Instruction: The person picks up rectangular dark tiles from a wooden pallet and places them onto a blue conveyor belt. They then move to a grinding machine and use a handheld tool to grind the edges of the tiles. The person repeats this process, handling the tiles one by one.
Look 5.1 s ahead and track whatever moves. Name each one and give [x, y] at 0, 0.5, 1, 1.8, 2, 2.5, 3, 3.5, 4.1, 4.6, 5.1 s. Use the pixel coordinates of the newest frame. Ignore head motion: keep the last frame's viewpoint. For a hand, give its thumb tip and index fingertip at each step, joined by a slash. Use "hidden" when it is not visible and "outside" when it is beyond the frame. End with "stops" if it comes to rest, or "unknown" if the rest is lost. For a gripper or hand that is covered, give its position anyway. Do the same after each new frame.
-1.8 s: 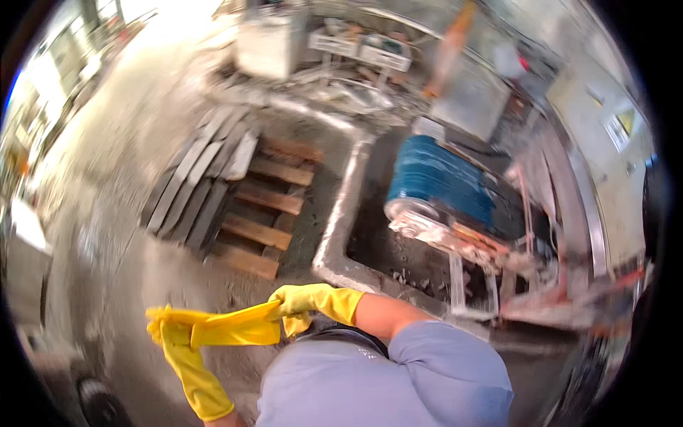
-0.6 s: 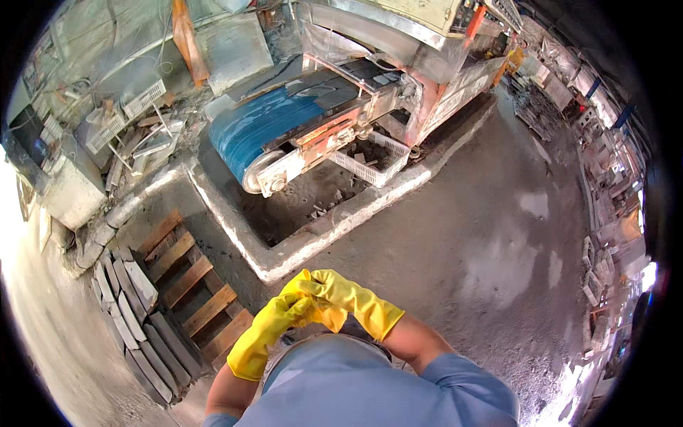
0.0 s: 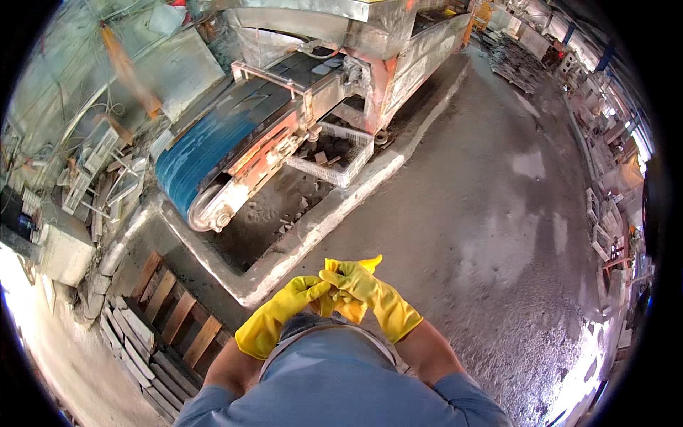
loose yellow rubber glove: [347, 295] [376, 231] [407, 156] [461, 108] [454, 115] [438, 77] [432, 74] [456, 91] [455, 94] [461, 118] [469, 170]
left hand: [328, 285]/[333, 292] [367, 229]/[361, 240] [399, 151]/[406, 164] [456, 112]/[457, 118] [455, 110]/[451, 119] [440, 78]/[435, 81] [436, 75]/[436, 80] [461, 90]/[464, 97] [460, 95]/[461, 101] [464, 121]/[464, 128] [467, 175]/[464, 178]
right hand: [321, 270]/[325, 281] [383, 220]/[385, 230] [426, 161]/[422, 165] [472, 104]/[468, 105] [483, 109]/[479, 110] [473, 67]/[466, 70] [420, 28]/[415, 29] [393, 49]/[391, 52] [393, 28]/[384, 25] [418, 79]/[421, 84] [463, 166]/[462, 172]

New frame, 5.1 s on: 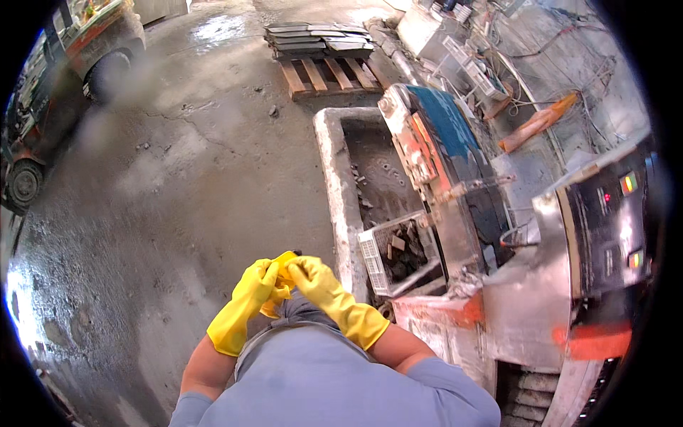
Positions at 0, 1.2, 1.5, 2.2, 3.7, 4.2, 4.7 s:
loose yellow rubber glove: [281, 280] [270, 99] [274, 79] [304, 24] [300, 29] [296, 36] [314, 36]
left hand: [278, 266]/[277, 271] [278, 95]/[274, 96] [284, 76]/[282, 75] [322, 25]/[316, 28] [310, 17]/[310, 24] [297, 32]/[297, 39] [293, 28]/[292, 33]
right hand: [291, 267]/[286, 266] [303, 87]/[296, 81] [312, 49]/[307, 50] [361, 33]/[356, 34] [310, 25]/[299, 29] [302, 32]/[296, 38] [309, 37]/[309, 43]

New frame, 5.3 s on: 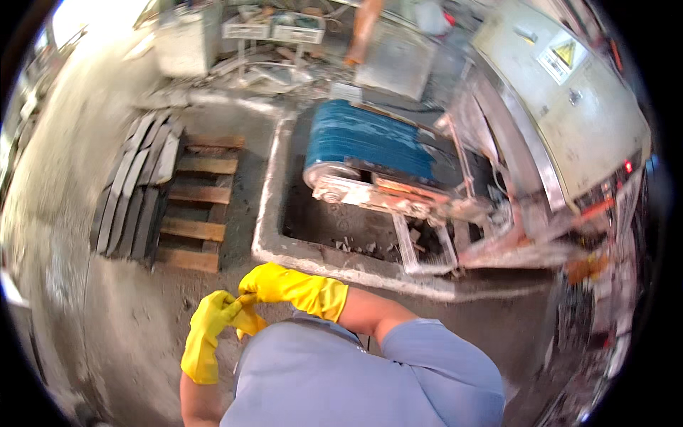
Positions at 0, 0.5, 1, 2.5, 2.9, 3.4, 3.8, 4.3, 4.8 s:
loose yellow rubber glove: [246, 318] [242, 285] [248, 292] [228, 275] [225, 263] [228, 281] [241, 274] [260, 221] [255, 254]
left hand: [240, 305]/[233, 304] [238, 286]/[235, 284] [237, 295]/[234, 292] [217, 278]/[217, 273] [210, 266]/[225, 262] [223, 269]/[230, 269] [243, 277]/[246, 271] [231, 290]/[239, 290] [234, 304]/[241, 299]
right hand: [246, 300]/[245, 293] [245, 290]/[249, 265] [241, 274]/[241, 290] [223, 271]/[220, 253] [221, 266]/[215, 243] [238, 289]/[206, 269] [244, 276]/[228, 259] [256, 240]/[244, 226] [279, 248]/[273, 236]

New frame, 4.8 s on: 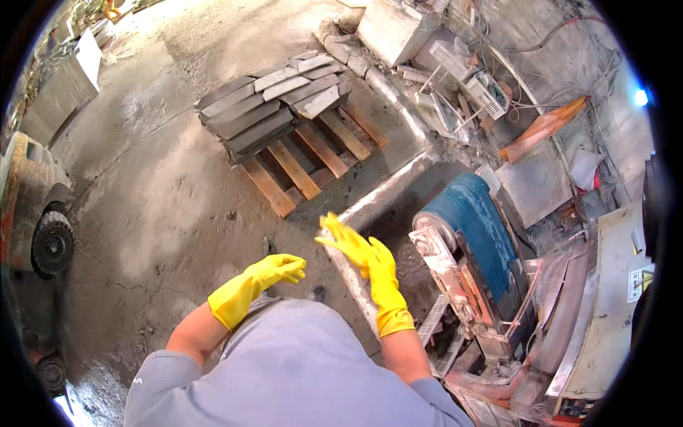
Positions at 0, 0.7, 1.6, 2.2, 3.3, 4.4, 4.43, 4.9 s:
loose yellow rubber glove: [345, 240] [280, 210] [319, 238] [298, 267] [319, 218] [387, 202] [386, 204] [379, 180]
left hand: [301, 261]/[304, 261] [255, 192]/[262, 186] [284, 193]/[296, 194] [300, 265]/[295, 265] [324, 192]/[316, 199] [391, 206]/[399, 203] [391, 209]/[399, 205] [389, 192]/[397, 185]
right hand: [367, 253]/[370, 240] [334, 268]/[332, 259] [347, 264]/[339, 254] [308, 259]/[301, 256] [318, 208]/[319, 217] [364, 197]/[361, 200] [365, 199]/[361, 202] [362, 185]/[355, 201]

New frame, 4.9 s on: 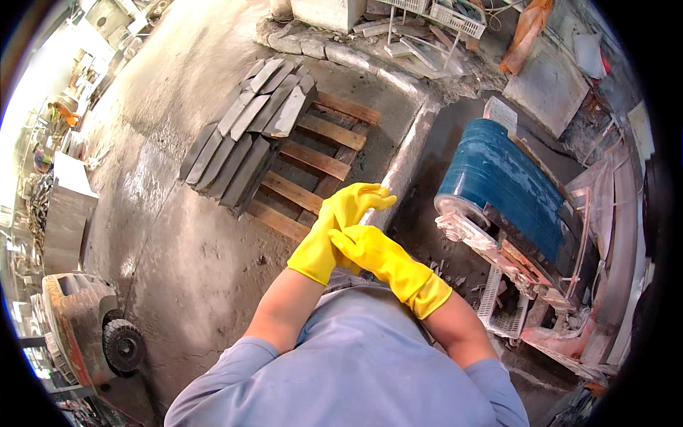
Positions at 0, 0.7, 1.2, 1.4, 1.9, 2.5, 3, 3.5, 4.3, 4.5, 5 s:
dark rectangular stone tile: [286, 112] [286, 112] [286, 112] [286, 112] [286, 112] [286, 112] [286, 112] [286, 112] [278, 112] [296, 121] [434, 141]
loose yellow rubber glove: [354, 205] [318, 191] [269, 189] [276, 185] [243, 196] hidden hidden hidden hidden hidden hidden
left hand: [374, 208]/[382, 192] [335, 177]/[351, 160] [272, 153]/[277, 142] [287, 161]/[289, 146] [228, 160]/[241, 151] [361, 200]/[358, 208] [349, 168]/[354, 174] [288, 160]/[269, 146] [259, 135]/[259, 135] [270, 144]/[273, 142] [385, 132]/[394, 129]
right hand: [330, 235]/[335, 248] [298, 260]/[305, 265] [273, 276]/[284, 286] [280, 276]/[288, 284] [264, 293]/[275, 302] [329, 201]/[337, 204] [327, 215]/[328, 217] [481, 171]/[499, 162] [479, 170]/[499, 161] [472, 164]/[495, 157] [516, 258]/[518, 273]

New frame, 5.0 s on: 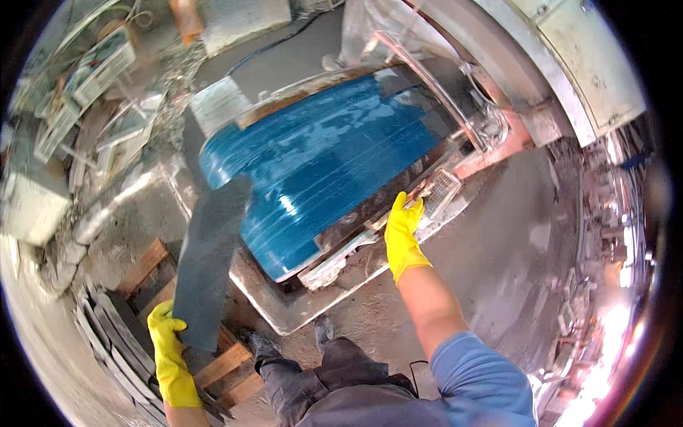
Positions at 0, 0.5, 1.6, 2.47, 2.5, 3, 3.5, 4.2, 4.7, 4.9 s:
dark rectangular stone tile: [209, 262] [350, 154] [370, 137] [385, 126] [386, 126] [378, 135] [386, 122] hidden hidden hidden
left hand: [182, 325]/[180, 301] [305, 166]/[311, 154] [357, 161]/[354, 128] [369, 153]/[369, 125] [370, 153]/[370, 125] [350, 172]/[345, 134] [247, 384]/[239, 390] outside [226, 422]/[217, 426] [231, 416]/[212, 425]
right hand: [401, 193]/[418, 195] [397, 205]/[409, 212] [394, 205]/[409, 211] [394, 208]/[409, 213] [395, 209]/[410, 213] [401, 207]/[413, 214] [382, 213]/[396, 195] [315, 355]/[314, 348] [256, 421]/[258, 412] [256, 423]/[260, 414]

